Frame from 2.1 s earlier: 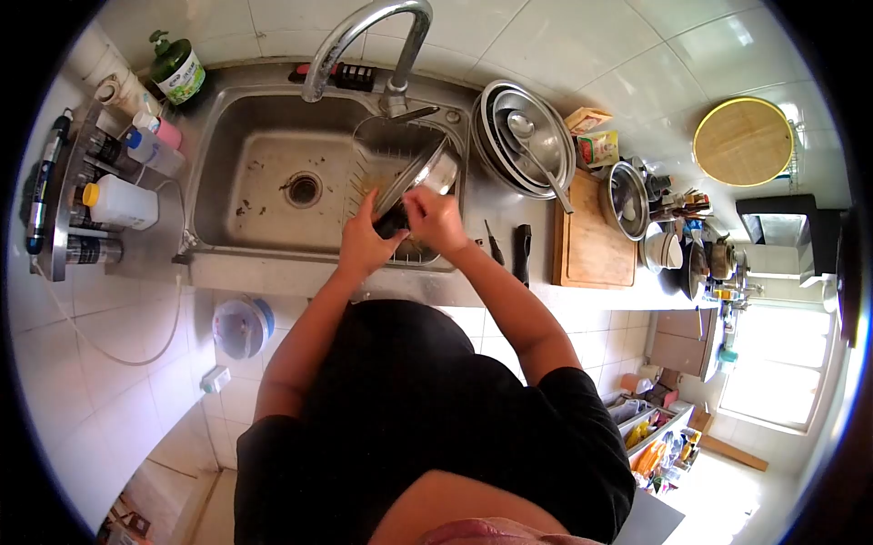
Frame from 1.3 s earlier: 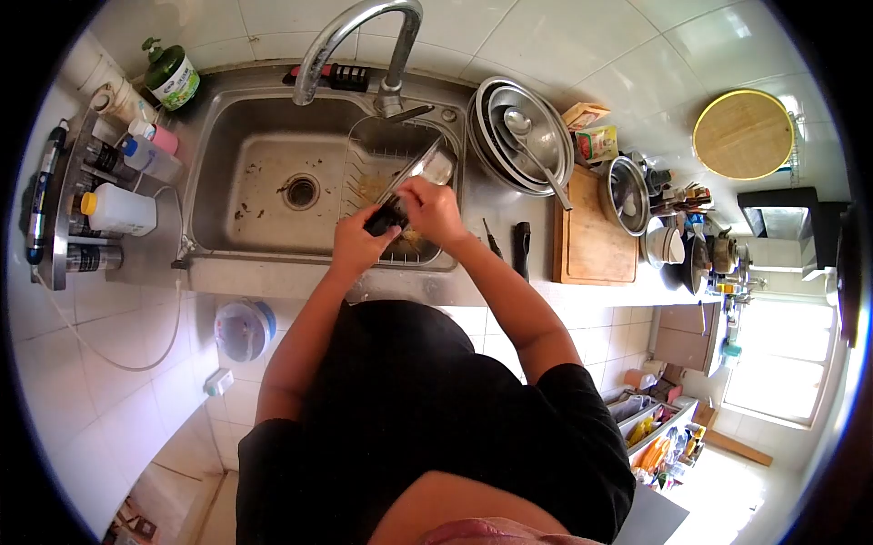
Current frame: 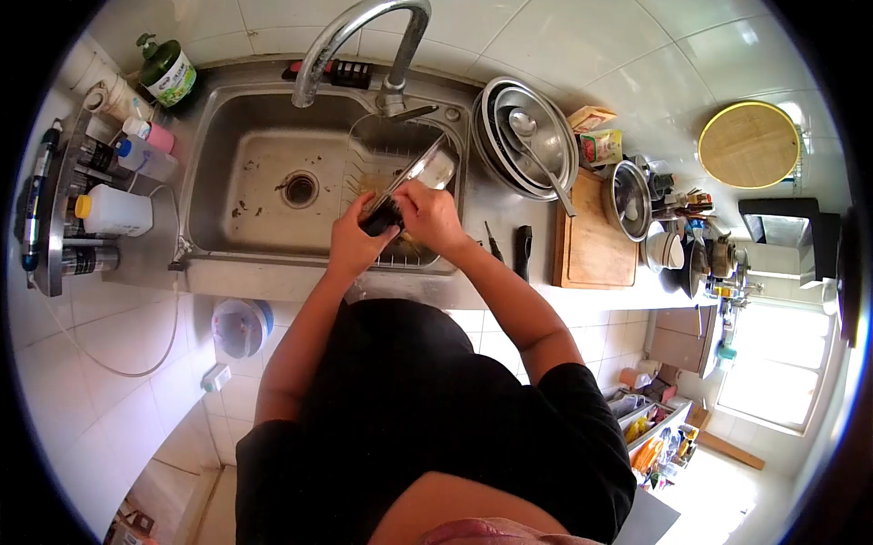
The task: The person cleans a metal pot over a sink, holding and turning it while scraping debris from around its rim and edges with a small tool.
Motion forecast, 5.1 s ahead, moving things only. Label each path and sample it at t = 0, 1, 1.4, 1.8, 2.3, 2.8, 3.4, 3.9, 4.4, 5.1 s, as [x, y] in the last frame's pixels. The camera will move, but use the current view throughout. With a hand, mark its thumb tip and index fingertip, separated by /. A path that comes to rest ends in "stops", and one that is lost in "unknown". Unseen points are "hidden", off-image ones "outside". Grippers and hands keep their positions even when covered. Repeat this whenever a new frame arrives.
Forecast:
steel pot with black handle mount: [421, 177] [415, 183] [411, 196] [400, 175] [387, 174] [392, 175] [391, 176] [391, 176] [400, 178] [412, 177]
small thin metal scraping tool: hidden [401, 201] [430, 176] [434, 160] [406, 137] [400, 141] [411, 161] [409, 156] [421, 150] [437, 158]
left hand: [393, 230]/[373, 194] [403, 231]/[358, 176] [401, 235]/[372, 189] [376, 206]/[364, 196] [364, 204]/[356, 194] [369, 209]/[363, 199] [363, 207]/[353, 197] [363, 207]/[355, 196] [372, 212]/[363, 203] [391, 214]/[381, 204]
right hand: [403, 195]/[402, 193] [406, 206]/[405, 202] [436, 181]/[436, 179] [444, 164]/[442, 159] [411, 136]/[412, 134] [407, 142]/[408, 137] [413, 166]/[414, 164] [409, 166]/[411, 164] [428, 150]/[432, 149] [438, 160]/[440, 159]

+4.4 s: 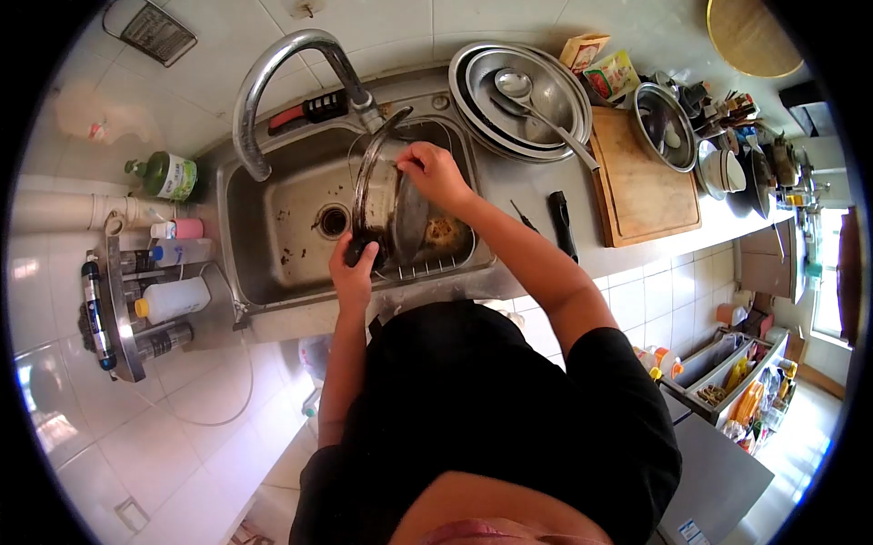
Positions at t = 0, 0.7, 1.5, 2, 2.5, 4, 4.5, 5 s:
steel pot with black handle mount: [389, 199] [398, 194] [405, 198] [405, 198] [402, 202] [399, 207] [401, 205] [409, 180]
small thin metal scraping tool: [396, 165] [413, 167] [400, 165] [403, 164] [397, 178] [389, 188] hidden hidden
left hand: [372, 242]/[363, 235] [389, 238]/[378, 231] [391, 244]/[380, 233] [393, 245]/[384, 236] [392, 245]/[381, 238] [395, 241]/[382, 233] stops
right hand: [402, 162]/[406, 159] [415, 169]/[416, 167] [407, 164]/[405, 161] [411, 163]/[411, 161] [404, 175]/[408, 172] [395, 183]/[399, 179] [393, 188]/[398, 185] [386, 206]/[390, 203]

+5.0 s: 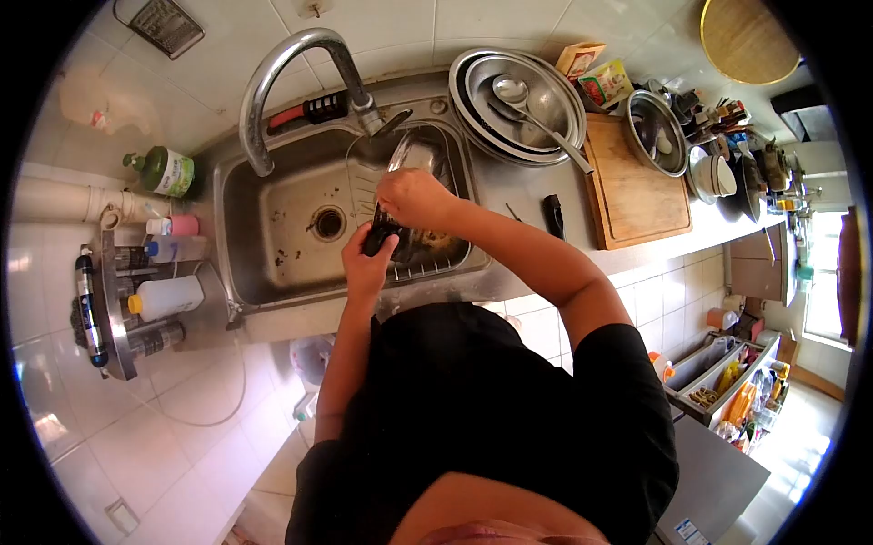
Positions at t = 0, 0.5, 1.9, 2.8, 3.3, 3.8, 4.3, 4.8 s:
steel pot with black handle mount: [409, 180] [404, 204] [412, 189] [416, 190] [418, 186] [418, 185] [413, 196] [419, 182]
small thin metal scraping tool: hidden hidden hidden [421, 199] [411, 218] [410, 219] [408, 210] [406, 201]
right hand: [386, 204]/[390, 202] [391, 196]/[397, 192] [416, 206]/[416, 199] [429, 201]/[430, 197] [422, 218]/[425, 218] [423, 225]/[424, 222] [425, 191]/[426, 190] [414, 231]/[415, 225]

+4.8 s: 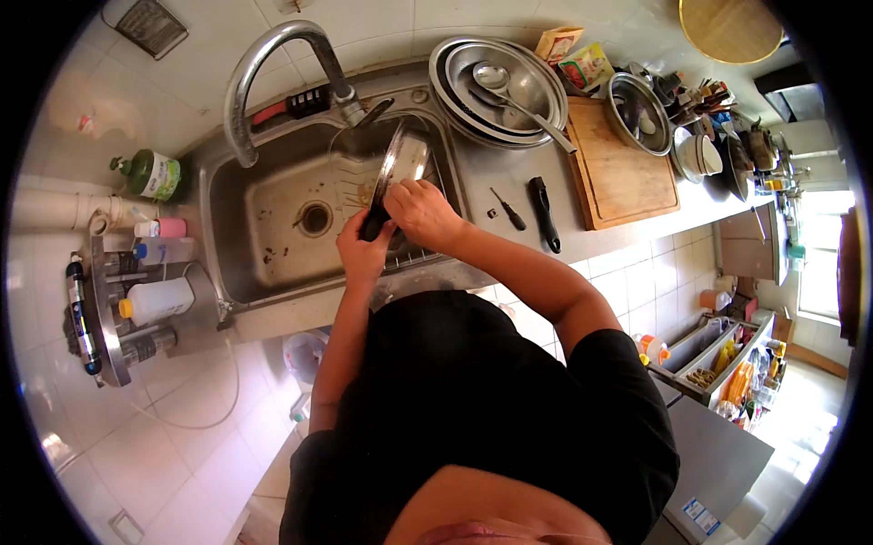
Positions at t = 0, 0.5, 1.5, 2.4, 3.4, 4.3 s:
steel pot with black handle mount: [402, 168] [398, 190] [389, 167] [306, 228] [279, 183] [259, 212]
small thin metal scraping tool: [389, 185] [387, 176] hidden [354, 100] hidden hidden
metal faucet lever: [377, 110] [377, 110] [377, 110] [377, 110] [363, 122] [345, 118]
left hand: [392, 221]/[376, 211] [390, 224]/[375, 216] [382, 223]/[361, 206] [270, 269]/[268, 259] [271, 183]/[251, 170] [258, 226]/[234, 217]
right hand: [399, 215]/[399, 208] [392, 174]/[395, 170] [381, 198]/[378, 195] [366, 104]/[368, 103] [368, 127]/[372, 125] [265, 183]/[262, 185]

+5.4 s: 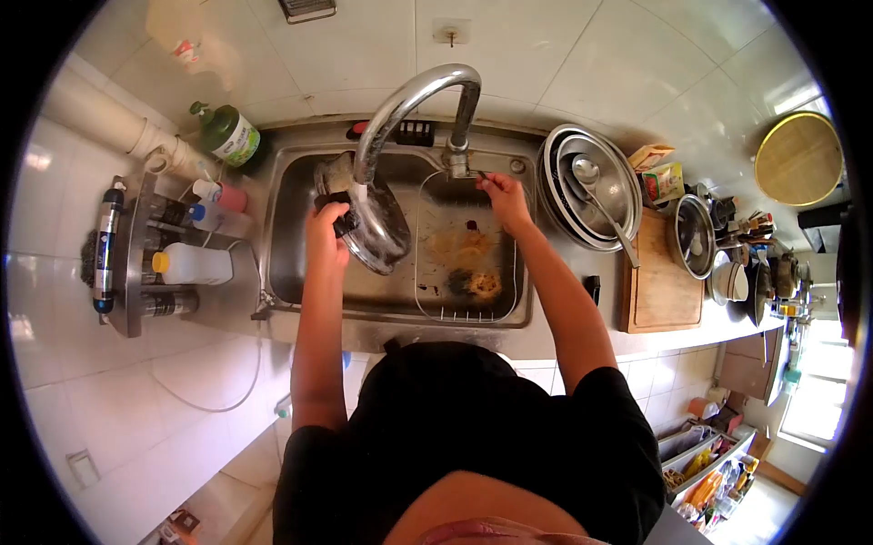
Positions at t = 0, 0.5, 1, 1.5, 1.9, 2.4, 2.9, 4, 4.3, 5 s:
steel pot with black handle mount: [366, 214] [363, 235] [448, 289] [477, 293] [479, 288] [480, 281] [479, 277] stops
small thin metal scraping tool: [479, 173] [486, 165] [475, 310] [499, 305] [492, 289] [490, 296] [490, 283] [476, 290] [471, 289] [481, 293]
left hand: [341, 204]/[336, 199] [326, 263]/[320, 244] [413, 293]/[410, 282] [459, 274]/[456, 269] [462, 259]/[459, 258] [463, 254]/[461, 255] stops
right hand: [485, 182]/[477, 180] [487, 171]/[481, 168] [487, 310]/[489, 306] [509, 315]/[511, 312] [502, 299]/[504, 296] [503, 302]/[503, 301] [500, 294]/[498, 292] [487, 299]/[485, 293] [482, 299]/[481, 293] [493, 302]/[492, 299]

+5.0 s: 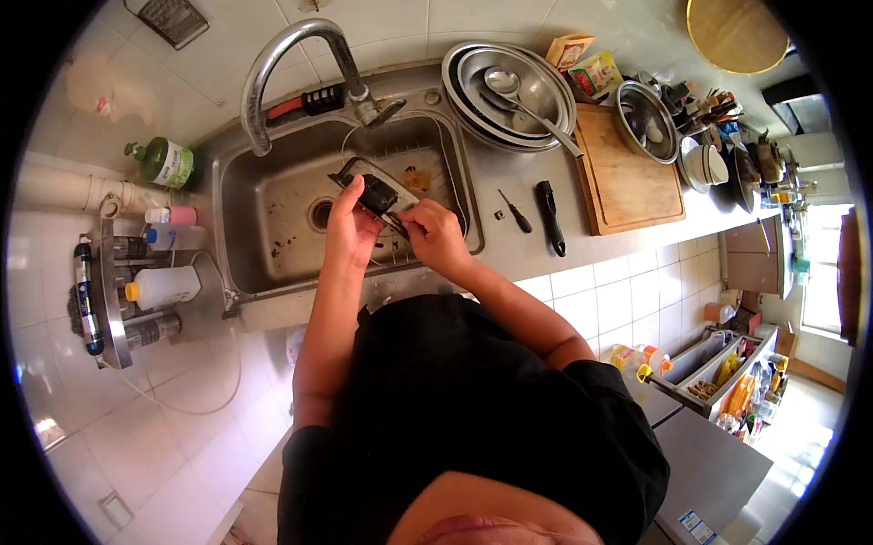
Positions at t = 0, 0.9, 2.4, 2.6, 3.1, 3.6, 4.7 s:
steel pot with black handle mount: [383, 195] [388, 201] [331, 232] [280, 254] [267, 202] [292, 167] [260, 211]
small thin metal scraping tool: [394, 217] [401, 200] [411, 162] [393, 131] hidden hidden hidden
left hand: [357, 178]/[366, 181] [358, 179]/[365, 181] [252, 244]/[267, 224] [204, 280]/[219, 260] [220, 205]/[228, 205] [249, 160]/[257, 159] [284, 241]/[276, 229]
right hand: [411, 222]/[406, 219] [418, 209]/[412, 206] [425, 165]/[421, 159] [403, 133]/[400, 128] [392, 117]/[389, 116] [391, 115]/[392, 115] [411, 171]/[410, 174]

